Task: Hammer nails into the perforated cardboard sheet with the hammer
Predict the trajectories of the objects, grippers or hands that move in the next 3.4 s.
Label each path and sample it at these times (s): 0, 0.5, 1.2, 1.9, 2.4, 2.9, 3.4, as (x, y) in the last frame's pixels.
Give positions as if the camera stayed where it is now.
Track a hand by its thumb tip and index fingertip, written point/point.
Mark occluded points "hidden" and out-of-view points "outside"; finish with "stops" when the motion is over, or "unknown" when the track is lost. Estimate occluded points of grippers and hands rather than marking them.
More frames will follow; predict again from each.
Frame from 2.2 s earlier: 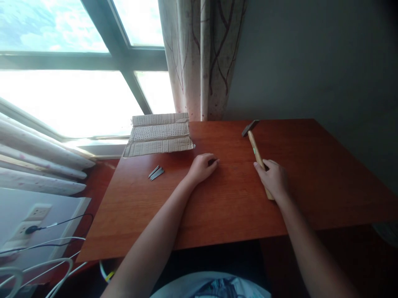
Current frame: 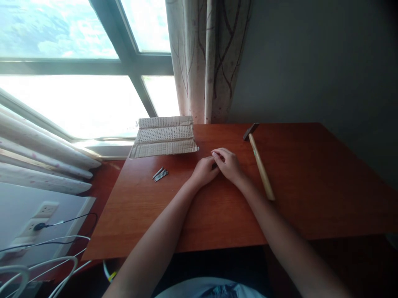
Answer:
perforated cardboard sheet: (165, 137) (165, 137) (165, 137) (165, 137) (165, 137) (168, 137) (204, 156)
left hand: (219, 166)/(222, 165) (218, 170)/(221, 169) (217, 170)/(220, 168) (217, 169)/(221, 167) (183, 137)/(176, 131) (186, 145)/(180, 135) (221, 171)/(216, 156)
right hand: (215, 154)/(211, 156) (214, 155)/(207, 159) (215, 156)/(207, 160) (215, 155)/(208, 159) (216, 153)/(211, 158) (221, 151)/(215, 153) (239, 141)/(236, 138)

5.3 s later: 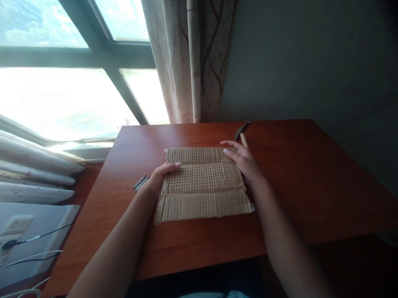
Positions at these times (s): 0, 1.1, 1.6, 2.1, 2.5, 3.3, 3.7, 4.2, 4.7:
perforated cardboard sheet: (203, 181) (199, 187) (198, 186) (195, 187) (195, 188) (204, 187) (205, 186) (206, 187) (203, 189)
right hand: (223, 151)/(222, 144) (220, 153)/(218, 146) (220, 153)/(218, 149) (218, 156)/(216, 153) (218, 156)/(216, 153) (217, 155)/(217, 148) (215, 156)/(216, 151) (212, 157)/(217, 151) (209, 170)/(208, 162)

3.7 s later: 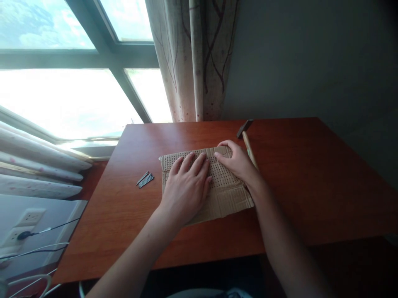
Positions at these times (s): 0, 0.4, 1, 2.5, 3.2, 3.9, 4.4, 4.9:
left hand: (210, 178)/(211, 162) (209, 177)/(209, 161) (207, 178)/(210, 160) (147, 181)/(147, 177) (145, 180)/(143, 174) (153, 182)/(149, 173) (146, 182)/(144, 178) (148, 183)/(147, 183)
right hand: (216, 154)/(218, 149) (213, 154)/(218, 148) (209, 167)/(209, 159) stops

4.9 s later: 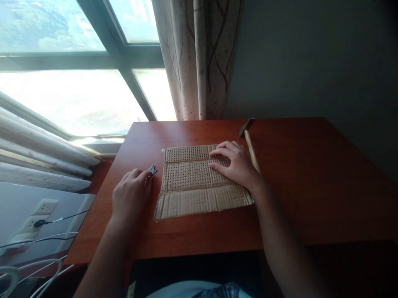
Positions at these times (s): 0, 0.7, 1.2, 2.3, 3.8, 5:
metal nail: hidden (152, 178) (214, 139) (216, 147) stops
left hand: (152, 177)/(150, 178) (150, 180)/(150, 183) (212, 145)/(212, 144) (212, 148)/(214, 146) (214, 149)/(217, 147) (214, 148)/(217, 147)
right hand: (210, 164)/(211, 156) (214, 162)/(211, 156) (214, 162)/(212, 140) (214, 162)/(215, 134) (219, 157)/(221, 132) (257, 154)/(263, 163)

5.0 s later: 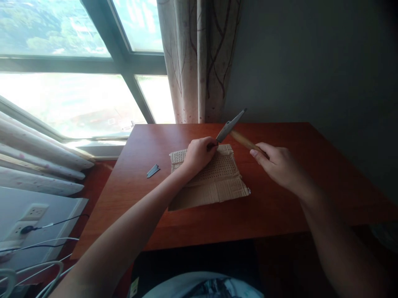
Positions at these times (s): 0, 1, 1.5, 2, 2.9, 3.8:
left hand: (215, 148)/(217, 147) (215, 149)/(218, 148) (215, 150)/(218, 149) (214, 167)/(216, 161) stops

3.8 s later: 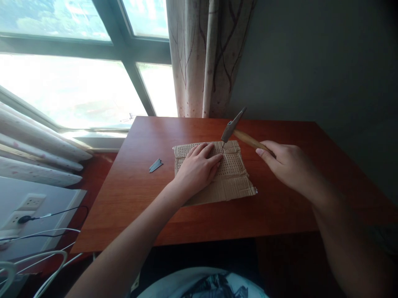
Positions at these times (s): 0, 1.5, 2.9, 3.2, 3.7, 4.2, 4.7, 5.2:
wooden-handled hammer: (251, 142) (308, 134) (313, 142) (316, 142) (322, 146) (326, 149) (329, 148) (332, 148)
metal nail: hidden hidden hidden hidden hidden (160, 172) (162, 175) (162, 163)
left hand: (220, 164)/(223, 157) (220, 164)/(223, 156) (155, 161)/(154, 162) (155, 161)/(154, 162) (157, 161)/(155, 164) (158, 162)/(156, 165) (158, 172)/(158, 172) (163, 164)/(161, 162)
right hand: (260, 151)/(259, 155) (289, 131)/(285, 143) (291, 137)/(286, 159) (291, 137)/(290, 159) (294, 140)/(292, 161) (299, 141)/(295, 163) (301, 141)/(298, 162) (304, 141)/(298, 163)

